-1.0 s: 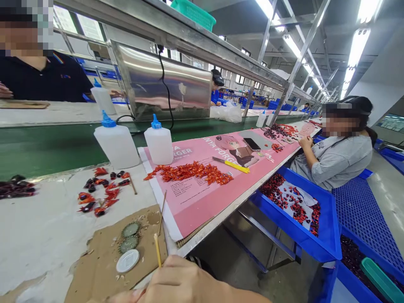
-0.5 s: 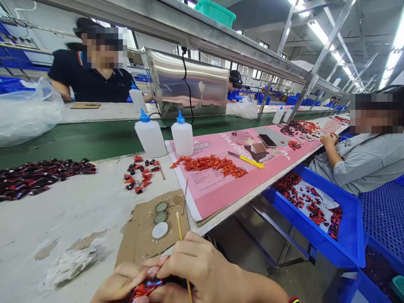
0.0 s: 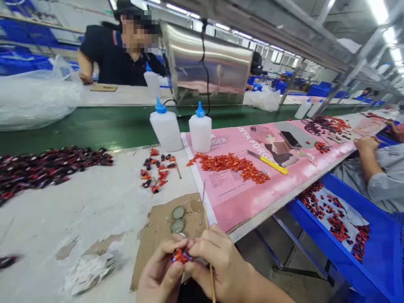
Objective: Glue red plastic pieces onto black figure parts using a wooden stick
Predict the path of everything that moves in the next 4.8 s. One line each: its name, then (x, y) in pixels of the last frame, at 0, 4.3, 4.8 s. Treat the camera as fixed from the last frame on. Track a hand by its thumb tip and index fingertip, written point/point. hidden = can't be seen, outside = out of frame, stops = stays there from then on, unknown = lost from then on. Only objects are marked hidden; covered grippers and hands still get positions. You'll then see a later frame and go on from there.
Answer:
wooden glue stick: (210, 261) (216, 213) (221, 210)
right hand: (189, 270)/(188, 268) (211, 240)/(202, 246) (215, 234)/(204, 242)

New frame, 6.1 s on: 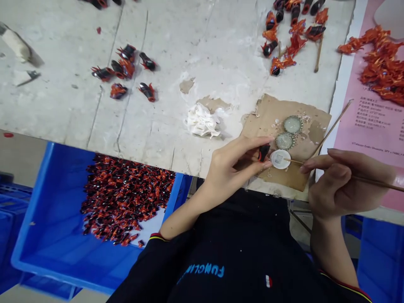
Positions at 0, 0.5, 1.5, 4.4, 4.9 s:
wooden glue stick: (350, 176) (357, 183) (351, 170) hidden hidden
black figure part: (264, 151) (263, 154) (273, 163) (266, 160) (264, 158)
left hand: (273, 166)/(276, 141) (272, 168)/(277, 143) (284, 182)/(288, 154) (281, 176)/(274, 154) unknown
right hand: (330, 160)/(314, 154) (353, 166)/(333, 156) (354, 161)/(337, 152) unknown

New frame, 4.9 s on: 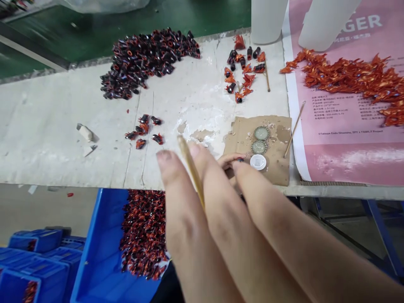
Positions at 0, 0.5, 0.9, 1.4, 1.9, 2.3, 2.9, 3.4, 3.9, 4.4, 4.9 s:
wooden glue stick: hidden hidden (351, 92) (336, 118) (332, 147) (334, 138) (301, 200) (283, 193) (281, 195) (280, 193) (278, 189)
black figure part: (240, 165) (240, 164) (238, 163) (238, 162) (245, 163) (242, 158) (248, 155) (255, 162) (257, 168) stops
red plastic piece: hidden hidden hidden hidden (323, 123) (313, 125) (273, 168) (259, 167) stops

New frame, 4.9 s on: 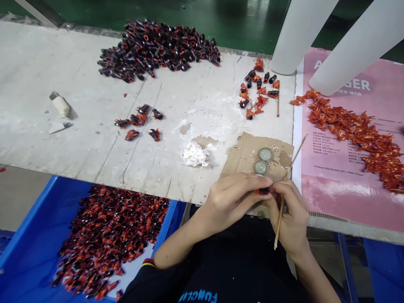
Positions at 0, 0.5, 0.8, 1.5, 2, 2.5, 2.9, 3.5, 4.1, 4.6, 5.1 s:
wooden glue stick: (280, 217) (280, 215) (281, 219) (287, 228) (286, 236) (283, 232) (284, 232) (287, 230) (294, 249) (286, 246) (287, 241)
black figure part: (264, 191) (261, 191) (258, 192) (259, 200) (259, 202) (261, 195) (260, 194) (261, 188) (274, 198) hidden hidden
red plastic piece: (263, 194) (263, 193) (264, 192) (259, 203) (258, 204) (255, 194) (258, 190) (263, 193) (269, 201) hidden hidden
left hand: (264, 194)/(274, 186) (269, 198)/(270, 192) (270, 203)/(265, 190) (271, 220)/(261, 200) (271, 225)/(262, 201) (268, 209)/(256, 191) (269, 204)/(261, 188) (277, 211)/(274, 189) (289, 227)/(290, 210) (277, 251)/(268, 229) (151, 138)/(163, 136)
right hand: (265, 191)/(264, 195) (265, 190)/(263, 192) (260, 194)/(262, 191) (257, 207)/(252, 200) (258, 207)/(255, 201) (256, 204)/(254, 194) (256, 203)/(255, 205) (261, 204)/(257, 203) (267, 212)/(258, 208) (264, 222)/(259, 224) (265, 214)/(256, 200)

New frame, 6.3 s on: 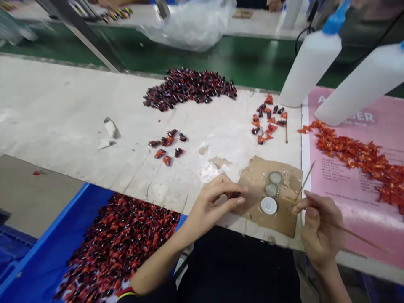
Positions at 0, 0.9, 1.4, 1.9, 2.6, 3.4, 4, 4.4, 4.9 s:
wooden glue stick: (335, 224) (326, 218) (326, 210) (320, 214) (302, 212) (297, 209) (297, 214) (325, 219) (381, 174)
black figure part: (235, 195) (250, 204) (262, 209) (262, 209) (261, 209) (259, 208) (259, 206) stops
left hand: (242, 196)/(246, 190) (258, 214)/(259, 195) (270, 222)/(271, 201) (272, 224)/(270, 202) (269, 221)/(268, 204) (265, 216)/(266, 201) stops
right hand: (305, 209)/(301, 196) (312, 209)/(311, 202) (322, 198)/(323, 199) (308, 203)/(308, 202) (292, 203)/(293, 201) (289, 204)/(289, 201) (286, 206)/(288, 204) (329, 213)/(328, 208) (358, 162)/(357, 158)

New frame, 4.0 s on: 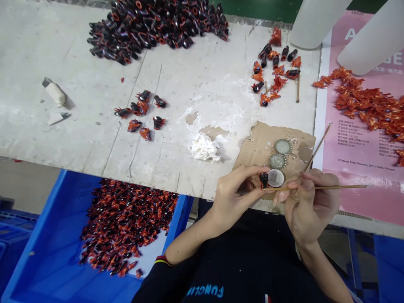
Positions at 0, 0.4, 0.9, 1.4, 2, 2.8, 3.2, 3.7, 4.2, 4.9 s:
wooden glue stick: (316, 188) (369, 196) outside (390, 149) (376, 157) (385, 227) (357, 243) (335, 225) (322, 222) (311, 219)
black figure part: (264, 179) (263, 179) (261, 180) (263, 181) (277, 186) (290, 179) (298, 184) hidden hidden (296, 188)
red plastic piece: hidden hidden hidden hidden (362, 137) (338, 185) (303, 201) (302, 197) (301, 194) (292, 192)
left hand: (269, 188)/(271, 172) (272, 190)/(270, 173) (271, 188)/(269, 173) (272, 191)/(271, 176) (284, 198)/(290, 182) (298, 191)/(305, 175) (296, 186)/(315, 179) (298, 198)/(328, 189) (306, 200)/(329, 192) (295, 191)/(313, 184)
right hand: (300, 179)/(304, 177) (376, 188)/(377, 182) (380, 123)/(382, 118) (364, 136)/(364, 135) (364, 139)/(366, 132) (346, 190)/(343, 198) (314, 200)/(314, 212) (302, 190)/(302, 200) (296, 189)/(296, 198) (291, 188)/(288, 194)

